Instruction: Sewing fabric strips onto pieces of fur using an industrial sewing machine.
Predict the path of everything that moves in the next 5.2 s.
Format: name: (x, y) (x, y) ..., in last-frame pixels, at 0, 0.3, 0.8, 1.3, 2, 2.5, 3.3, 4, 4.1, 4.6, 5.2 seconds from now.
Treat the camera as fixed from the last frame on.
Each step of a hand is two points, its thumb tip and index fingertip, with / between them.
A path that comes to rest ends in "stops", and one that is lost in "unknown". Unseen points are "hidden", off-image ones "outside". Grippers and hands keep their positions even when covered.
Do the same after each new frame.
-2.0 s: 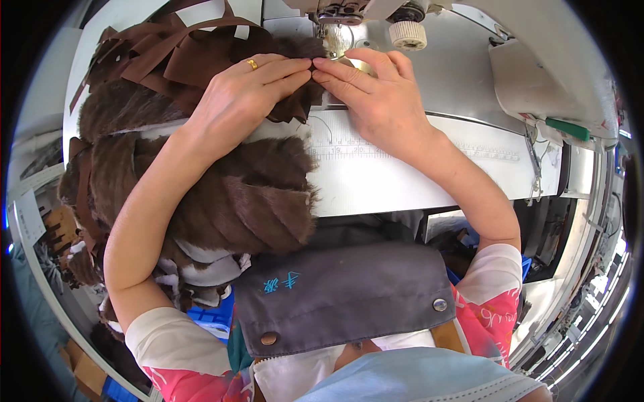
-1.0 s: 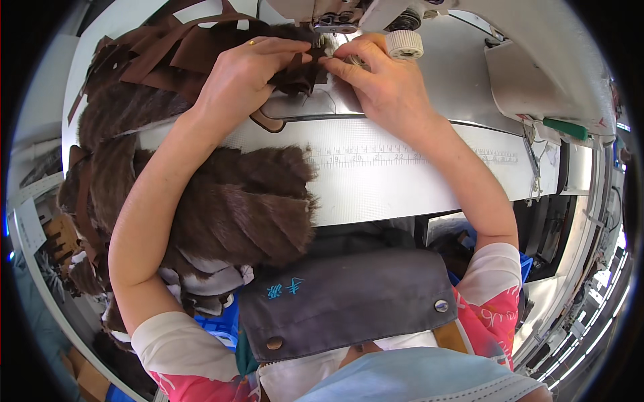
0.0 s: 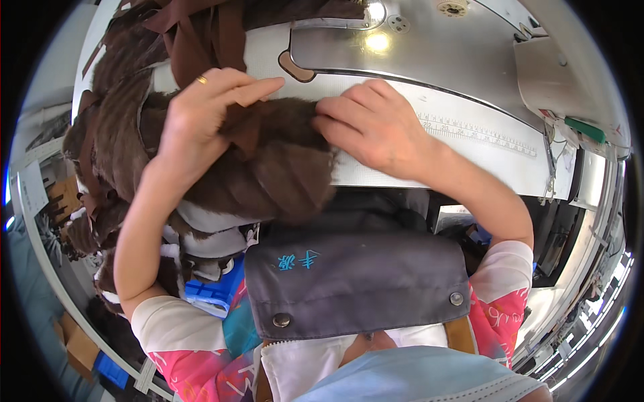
bunch of brown fabric strips: (206, 50) (209, 10) outside outside (213, 4) outside outside (233, 6) (230, 9) (236, 23) outside
brown fur piece: (247, 161) (259, 99) (263, 70) (253, 89) (250, 83) (250, 83) (284, 76) (289, 77) (287, 79) (208, 85) (206, 42)
left hand: (235, 111)/(275, 75) (270, 38)/(304, 10) outside (304, 46)/(303, 30) (351, 61)/(328, 62) (339, 35)/(335, 36) (346, 46)/(334, 42) (353, 47)/(338, 48) (350, 46)/(337, 47) (302, 86)/(333, 58) (297, 48)/(337, 30)
right hand: (344, 132)/(326, 119) (354, 73)/(341, 61) (368, 62)/(356, 47) (322, 178)/(302, 141) (372, 55)/(362, 49) (356, 59)/(361, 48) (362, 78)/(360, 62) (379, 78)/(364, 58) (377, 78)/(360, 59) (378, 76)/(355, 60) (382, 53)/(357, 34)

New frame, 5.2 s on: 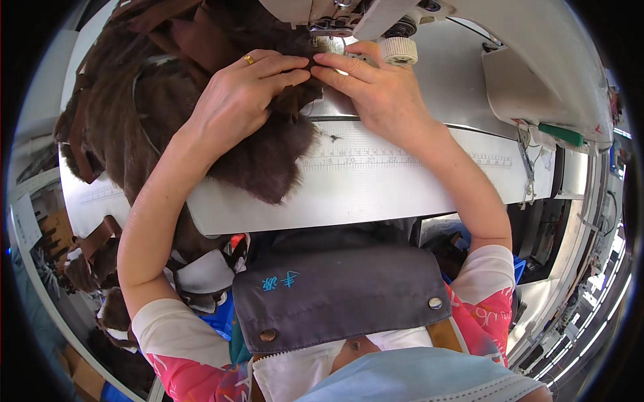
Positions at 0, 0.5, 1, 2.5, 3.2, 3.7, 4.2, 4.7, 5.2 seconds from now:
bunch of brown fabric strips: (201, 42) (205, 32) (208, 26) (185, 25) (199, 41) (170, 48) (159, 43) (174, 61) (177, 60)
brown fur piece: (176, 95) (179, 88) (180, 81) (144, 75) hidden hidden hidden hidden hidden
brown fur piece: (252, 159) (252, 159) (252, 159) (227, 130) (227, 139) (229, 145) (230, 118) (239, 127) (239, 127)
left hand: (262, 92)/(300, 71) (270, 85)/(303, 64) (274, 71)/(298, 60) (234, 61)/(255, 49) (201, 44)/(236, 15) (245, 94)/(274, 81) (219, 69)/(256, 38) (293, 99)/(301, 92) (286, 80)/(291, 67)
right hand: (346, 87)/(320, 71) (348, 84)/(320, 67) (347, 82)/(321, 66) (323, 143)/(300, 125) (320, 141)/(305, 129) (289, 178)/(289, 152) (321, 132)/(307, 116) (335, 105)/(333, 80) (321, 91)/(320, 92)

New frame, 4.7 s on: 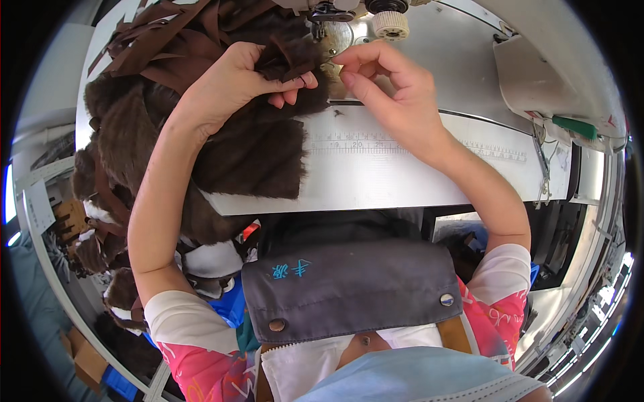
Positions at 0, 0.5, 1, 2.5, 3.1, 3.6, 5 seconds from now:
bunch of brown fabric strips: (186, 48) (188, 47) (188, 42) (179, 52) (191, 47) (207, 57) (194, 45)
brown fur piece: (247, 111) (247, 111) (247, 111) (241, 112) (259, 102) (196, 106) (184, 89)
left hand: (300, 84)/(309, 78) (293, 65)/(299, 54) (272, 51)/(284, 29) (312, 69)/(303, 61) (301, 58)/(299, 49) (275, 95)/(313, 70) (273, 77)/(304, 57)
right hand: (342, 90)/(339, 65) (327, 76)/(327, 77) (336, 77)/(329, 80) (357, 110)/(326, 93) (348, 94)/(328, 79) (352, 87)/(332, 72) (351, 80)/(322, 62)

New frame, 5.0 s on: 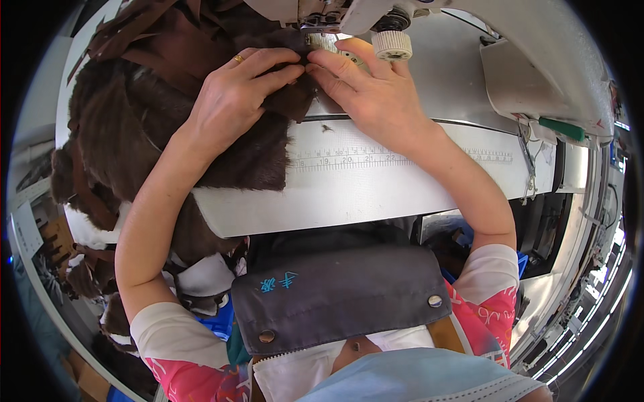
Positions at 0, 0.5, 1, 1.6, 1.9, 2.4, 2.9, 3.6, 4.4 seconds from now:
bunch of brown fabric strips: (181, 52) (186, 39) (185, 42) (164, 32) (176, 24) (110, 39) (202, 65) (174, 59) (174, 67)
brown fur piece: (171, 100) (175, 92) (171, 92) (147, 75) (151, 65) (164, 50) (128, 121) stops
brown fur piece: (241, 161) (241, 161) (241, 161) (241, 161) (237, 127) (234, 111) (270, 123) (271, 141) (272, 148)
left hand: (264, 86)/(297, 66) (267, 78)/(301, 54) (262, 78)/(292, 59) (218, 50)/(247, 19) (230, 53)/(266, 30) (120, 41)/(131, 25) (283, 76)/(295, 47) (233, 43)/(271, 38) (308, 74)/(309, 85)
right hand: (343, 88)/(315, 71) (340, 76)/(319, 59) (341, 79)/(321, 65) (329, 113)/(311, 93) (305, 139)/(291, 129) (320, 112)/(311, 105) (348, 124)/(338, 114) (309, 109)/(309, 102) (339, 113)/(338, 102)

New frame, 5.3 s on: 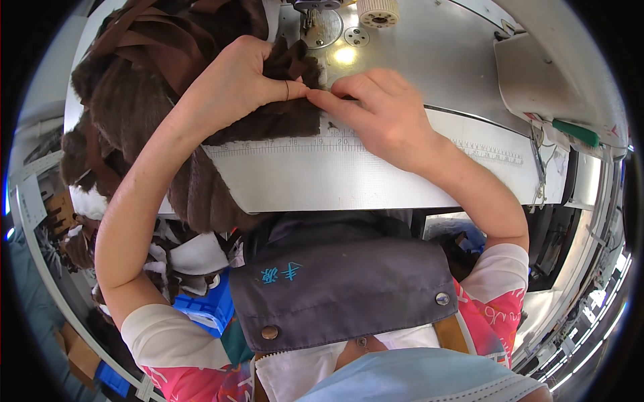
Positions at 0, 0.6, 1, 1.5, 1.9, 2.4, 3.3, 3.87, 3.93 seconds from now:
bunch of brown fabric strips: (176, 55) (176, 56) (182, 17) (187, 9) (179, 2) (149, 35) (163, 50) (156, 50) (154, 52)
brown fur piece: (252, 123) (210, 99) (199, 63) (203, 56) (192, 40) (117, 97) stops
brown fur piece: (199, 186) (199, 186) (199, 186) (199, 186) (199, 186) (204, 145) (215, 182) stops
left hand: (305, 90)/(288, 88) (265, 111)/(293, 85) (257, 68)/(293, 43) (261, 59)/(302, 34) (258, 52)/(290, 32) (188, 43)/(196, 42) (269, 94)/(293, 97) (278, 85)/(284, 89) (270, 68)/(281, 78)
right hand: (343, 111)/(323, 95) (342, 105)/(318, 85) (338, 65)/(316, 47) (341, 62)/(320, 46) (342, 55)/(323, 40) (284, 224)/(254, 207) (351, 92)/(337, 66) (290, 80)/(283, 72) (293, 82)/(288, 75)

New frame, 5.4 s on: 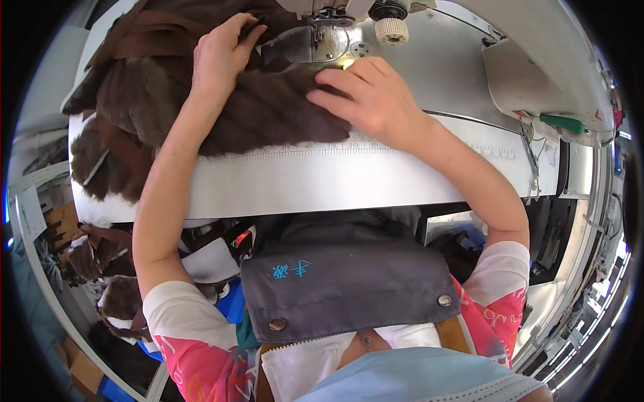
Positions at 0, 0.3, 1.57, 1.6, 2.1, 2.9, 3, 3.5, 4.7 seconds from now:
bunch of brown fabric strips: (166, 38) (131, 37) (189, 70) (189, 71) (187, 58) (189, 46) (187, 47) (172, 41) (121, 48)
brown fur piece: (252, 113) (242, 95) (213, 108) (210, 108) (197, 91) (195, 81) (191, 81) (171, 78) (183, 64)
left hand: (266, 26)/(254, 16) (215, 14)/outside (289, 104)/(307, 82) (287, 107)/(308, 83) (278, 86)/(308, 58) (283, 72)/(309, 47) (283, 70)/(308, 47) (268, 48)/(290, 21) outside
right hand: (342, 110)/(321, 96) (342, 94)/(315, 77) (348, 103)/(327, 89) (347, 102)/(326, 89) (348, 81)/(327, 64) (349, 73)/(331, 60) (349, 74)/(331, 61) (370, 77)/(362, 66) (245, 12)/(246, 7)

